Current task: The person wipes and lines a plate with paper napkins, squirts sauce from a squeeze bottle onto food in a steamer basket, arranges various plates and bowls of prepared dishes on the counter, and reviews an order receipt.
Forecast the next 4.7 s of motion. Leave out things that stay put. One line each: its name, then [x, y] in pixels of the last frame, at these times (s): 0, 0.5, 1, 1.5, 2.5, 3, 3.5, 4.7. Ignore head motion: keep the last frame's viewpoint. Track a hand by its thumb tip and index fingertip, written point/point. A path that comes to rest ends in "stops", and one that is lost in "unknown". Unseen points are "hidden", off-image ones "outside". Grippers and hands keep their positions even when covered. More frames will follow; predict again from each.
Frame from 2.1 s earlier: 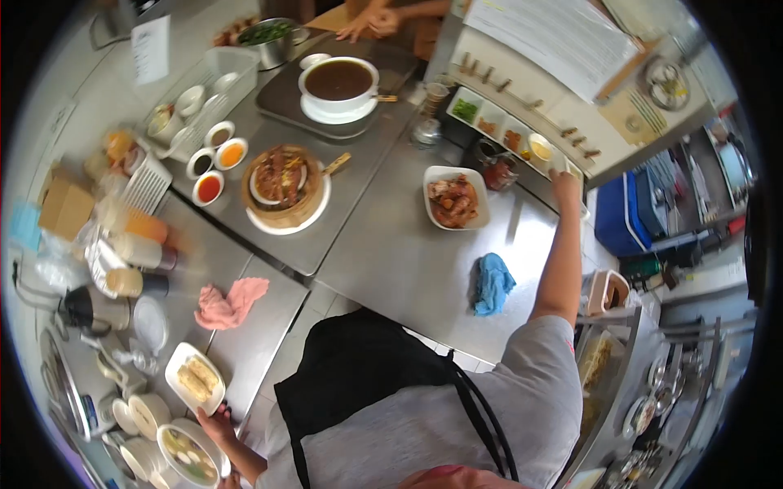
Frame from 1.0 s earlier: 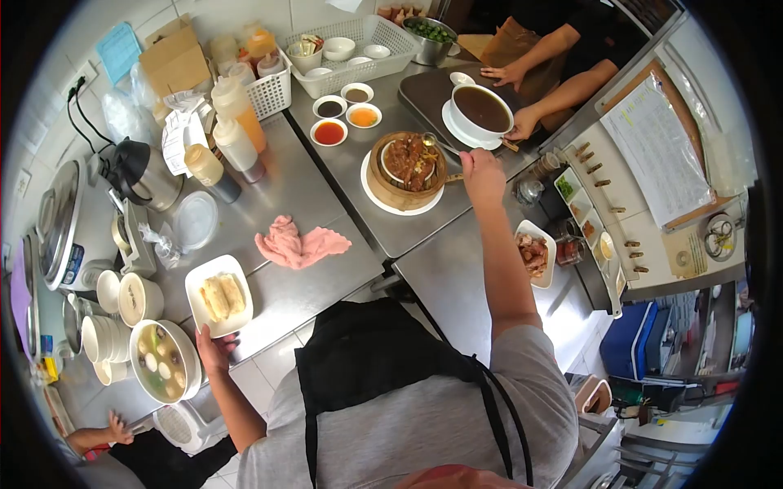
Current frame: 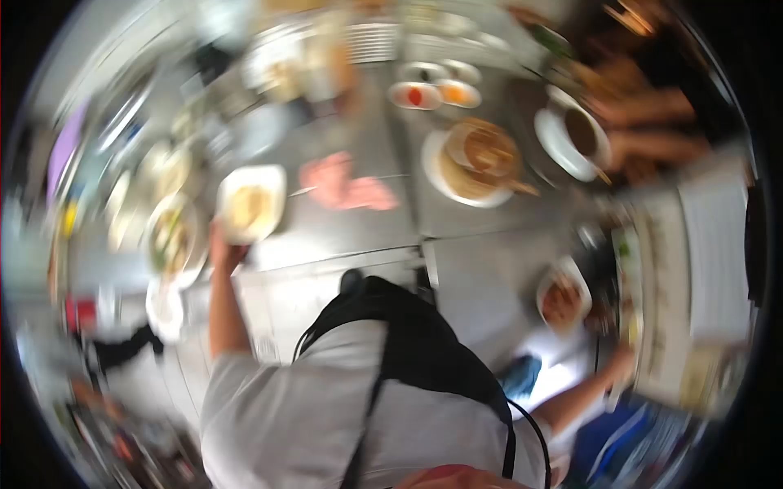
white square dish of spring rolls: [251, 205] [256, 203] [238, 173] stops
large white bowl of meatball soup on a plate: [175, 240] [175, 240] [175, 240] [175, 240] [175, 240] [172, 242] [176, 242] [350, 258]
left hand: [220, 217]/[235, 218] [213, 224]/[232, 220] [216, 286]/[228, 284] [190, 309]/[202, 318] [141, 258]/[160, 251] [139, 262]/[161, 250] [144, 263]/[164, 252] [284, 256]/[310, 246]
right hand: [623, 341]/[622, 344] [629, 278]/[632, 280] [370, 179]/[378, 170] [259, 244]/[268, 259] [187, 229]/[196, 216] [184, 231]/[196, 213] [188, 234]/[197, 215] [403, 278]/[407, 247]

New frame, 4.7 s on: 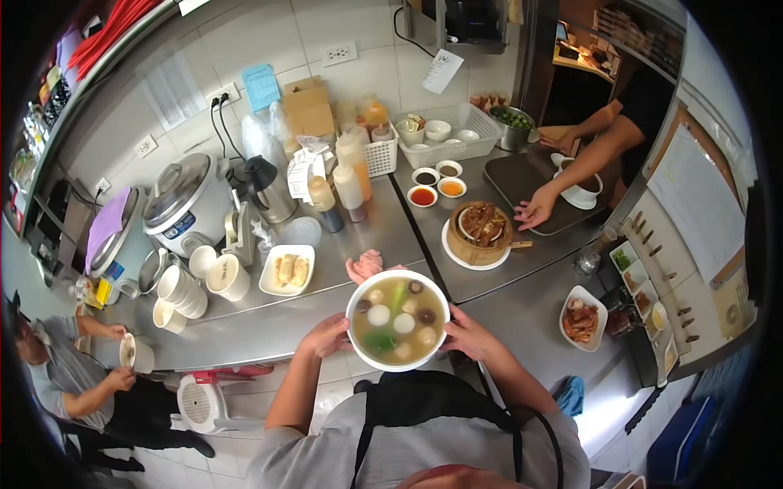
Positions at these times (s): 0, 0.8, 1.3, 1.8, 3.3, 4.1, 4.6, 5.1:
large white bowl of meatball soup on a plate: [398, 320] [516, 326] [526, 322] [528, 321] [526, 316] [525, 281] [518, 265] [517, 259]
left hand: [347, 318]/[362, 316] [487, 314]/[489, 313] [501, 307]/[501, 308] [505, 302]/[501, 305] [502, 329]/[491, 323] [502, 280]/[497, 285] [491, 258]/[490, 269] [450, 252]/[438, 238]
right hand: [443, 324]/[440, 306] [553, 342]/[550, 326] [628, 272]/[629, 268] [653, 228]/[655, 229] [631, 262]/[629, 264] [635, 269]/[635, 271] [601, 251]/[600, 250] [633, 248]/[632, 247]

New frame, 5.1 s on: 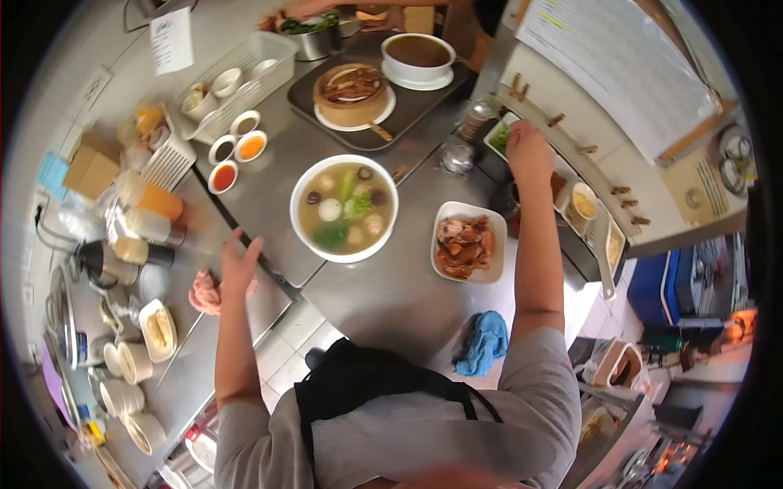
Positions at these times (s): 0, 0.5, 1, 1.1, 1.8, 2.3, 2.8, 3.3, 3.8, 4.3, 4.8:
white square dish of spring rolls: [158, 330] [158, 330] [158, 330] [158, 330] [158, 330] [158, 330] [158, 330] [158, 330] [159, 329] [175, 290] [245, 206]
pink cloth: [208, 293] [233, 287] [234, 287] [235, 287] [230, 289] [223, 295] [217, 300] [198, 316] [218, 287] [236, 302] [236, 302]
left hand: [258, 243]/[242, 231] [224, 283]/[205, 271] [223, 284]/[205, 274] [223, 284]/[205, 274] [220, 286]/[203, 274] [218, 289]/[196, 278] [213, 298]/[204, 289] [160, 344]/[142, 348] [149, 349]/[156, 348] [152, 306]/[161, 302] [210, 216]/[221, 219]
right hand: [515, 135]/[515, 132] [539, 162]/[540, 165] [545, 172]/[546, 174] [547, 176]/[547, 178] [473, 167]/[466, 162] [559, 155]/[558, 153] [538, 164]/[548, 163] [250, 278]/[241, 258] [198, 319]/[184, 307] [308, 279]/[343, 276] [346, 250]/[350, 249]

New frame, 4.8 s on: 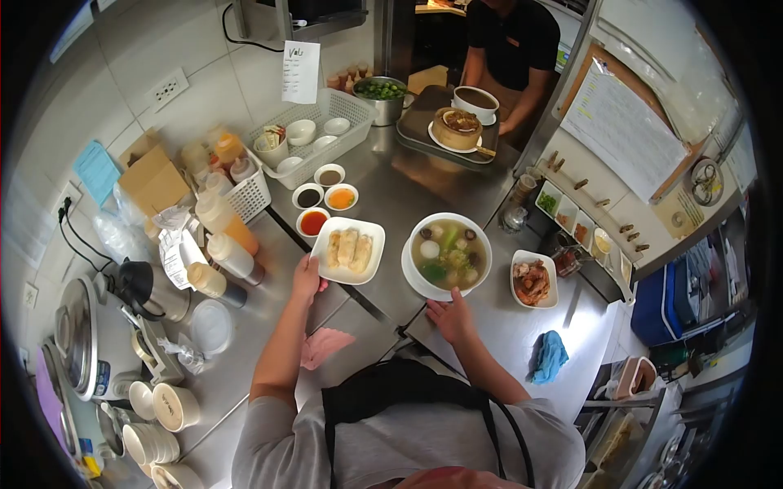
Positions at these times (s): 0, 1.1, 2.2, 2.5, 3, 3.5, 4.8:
white square dish of spring rolls: [349, 251] [391, 202] [402, 158] [402, 158] [402, 158] [402, 158] hidden
large white bowl of meatball soup on a plate: [449, 254] [453, 227] [452, 186] stops
left hand: [314, 256]/[323, 260] [368, 202]/[360, 205] [371, 145]/[371, 143] [96, 41]/[97, 44] outside [386, 276]/[385, 267] [384, 278]/[379, 263]
right hand: [454, 288]/[449, 290] [466, 257]/[462, 260] [465, 206]/[452, 213] [460, 230]/[444, 238] [441, 244]/[431, 244] [409, 264]/[408, 252] [400, 267]/[396, 265]

